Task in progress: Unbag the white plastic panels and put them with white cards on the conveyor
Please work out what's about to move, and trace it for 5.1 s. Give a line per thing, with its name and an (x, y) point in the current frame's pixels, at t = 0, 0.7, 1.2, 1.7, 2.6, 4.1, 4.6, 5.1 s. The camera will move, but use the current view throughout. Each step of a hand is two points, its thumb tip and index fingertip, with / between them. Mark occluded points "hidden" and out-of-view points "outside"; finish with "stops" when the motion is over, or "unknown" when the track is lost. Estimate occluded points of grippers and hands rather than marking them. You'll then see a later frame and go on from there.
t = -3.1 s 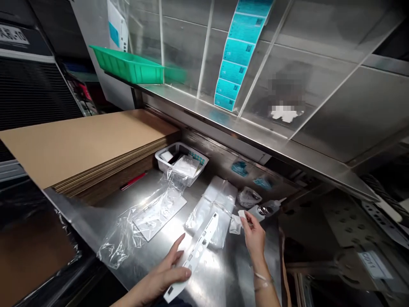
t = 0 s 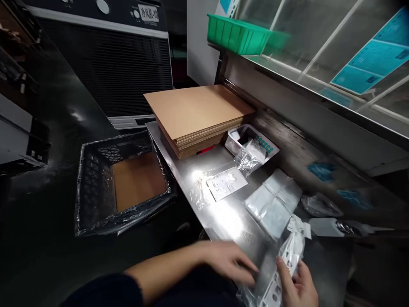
white plastic panel with port holes: (281, 275) (304, 283) (310, 281) stops
white plastic panel with port holes: hidden hidden hidden hidden (284, 225) (289, 226) (283, 229) (281, 235)
clear plastic bag: (288, 256) (288, 302) (300, 299) stops
black crate with plastic liner: (125, 182) (133, 179) hidden hidden (194, 189) stops
left hand: (250, 271)/(242, 252) (159, 205)/(156, 202) unknown
right hand: (283, 262)/(290, 259) (321, 288)/(326, 288) unknown

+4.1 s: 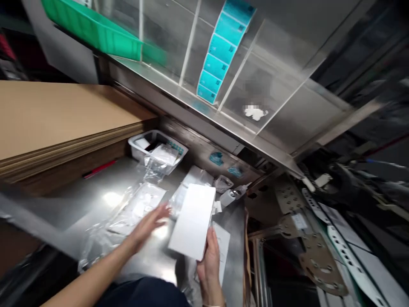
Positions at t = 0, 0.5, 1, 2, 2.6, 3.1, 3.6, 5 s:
white plastic panel with port holes: (193, 220) (189, 225) (185, 233) (152, 210) (143, 231) (161, 228) (184, 221) (146, 207)
clear plastic bag: hidden hidden hidden hidden (186, 214) (186, 212) (201, 208) (142, 222)
left hand: (161, 207)/(169, 207) (176, 223)/(187, 224) (179, 237)/(180, 209) (131, 191)/(153, 196) (142, 219)/(155, 221) (165, 224)/(167, 224) (182, 223)/(187, 211) (160, 218)/(152, 200)
right hand: (209, 229)/(203, 225) (187, 233)/(185, 231) (183, 248)/(182, 252) (185, 226)/(186, 223) (186, 224)/(186, 224) (188, 218)/(192, 222) (210, 196)/(206, 197) unknown

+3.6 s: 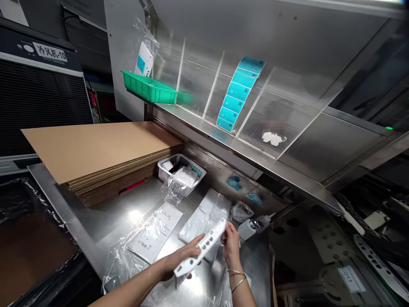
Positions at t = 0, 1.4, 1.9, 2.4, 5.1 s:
white plastic panel with port holes: (201, 247) (167, 225) (164, 226) stops
clear plastic bag: (219, 235) (154, 233) (150, 237) (147, 241) (147, 241)
left hand: (199, 249)/(204, 236) (178, 239)/(173, 219) unknown

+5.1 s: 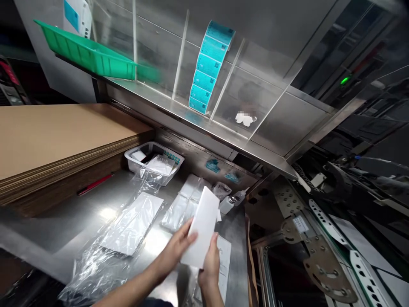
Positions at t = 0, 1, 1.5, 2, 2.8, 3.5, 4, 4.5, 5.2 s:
white plastic panel with port holes: (201, 227) (188, 224) (184, 237) (197, 232) (187, 232) (174, 235) (178, 234) (182, 233) (179, 235)
small white wipe: (220, 215) (220, 215) (220, 215) (220, 215) (220, 215) (218, 213) (235, 201) (232, 197) (184, 218)
left hand: (195, 237)/(196, 215) (183, 259)/(183, 207) (173, 282)/(180, 218) (174, 237)/(184, 204) (178, 272)/(183, 213) (170, 265)/(174, 216) unknown
right hand: (217, 232)/(202, 231) (182, 259)/(181, 261) unknown

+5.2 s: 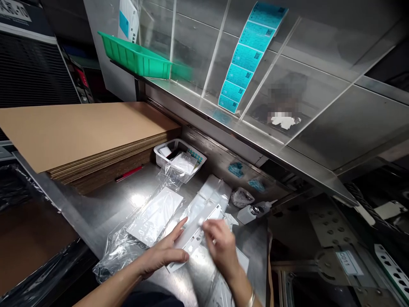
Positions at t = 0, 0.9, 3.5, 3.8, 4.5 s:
white plastic panel with port holes: (195, 238) (174, 236) (236, 284) stops
white plastic panel with port holes: hidden hidden outside outside (196, 249)
clear plastic bag: hidden (206, 224) outside stops
small white wipe: (202, 223) (237, 226) stops
left hand: (183, 257)/(184, 221) (172, 238)/(171, 230) unknown
right hand: (211, 229)/(205, 222) (203, 232)/(203, 233) unknown

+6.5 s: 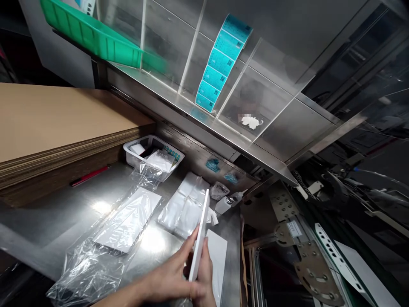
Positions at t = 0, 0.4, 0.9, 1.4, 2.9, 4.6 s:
white plastic panel with port holes: (199, 236) (184, 233) (183, 234) (184, 235) (152, 210) hidden
left hand: (201, 278)/(199, 224) (174, 214)/(185, 220) (176, 217)/(184, 225) (174, 218)/(183, 224) (136, 190)/(156, 198) unknown
right hand: (212, 237)/(192, 235) (184, 249)/(185, 244) (180, 255)/(181, 254) (181, 254)/(182, 254) (177, 237)/(178, 235) (203, 203)/(200, 210)

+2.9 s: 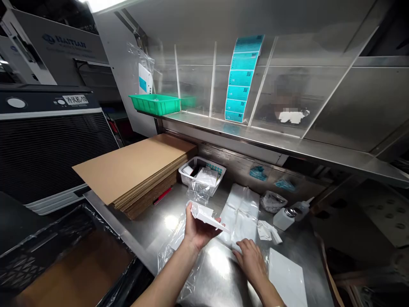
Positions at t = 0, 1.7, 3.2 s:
clear plastic bag: (242, 232) (246, 226) (252, 230)
right hand: (234, 247)/(235, 246) (254, 212)/(252, 220) (257, 226)/(256, 225)

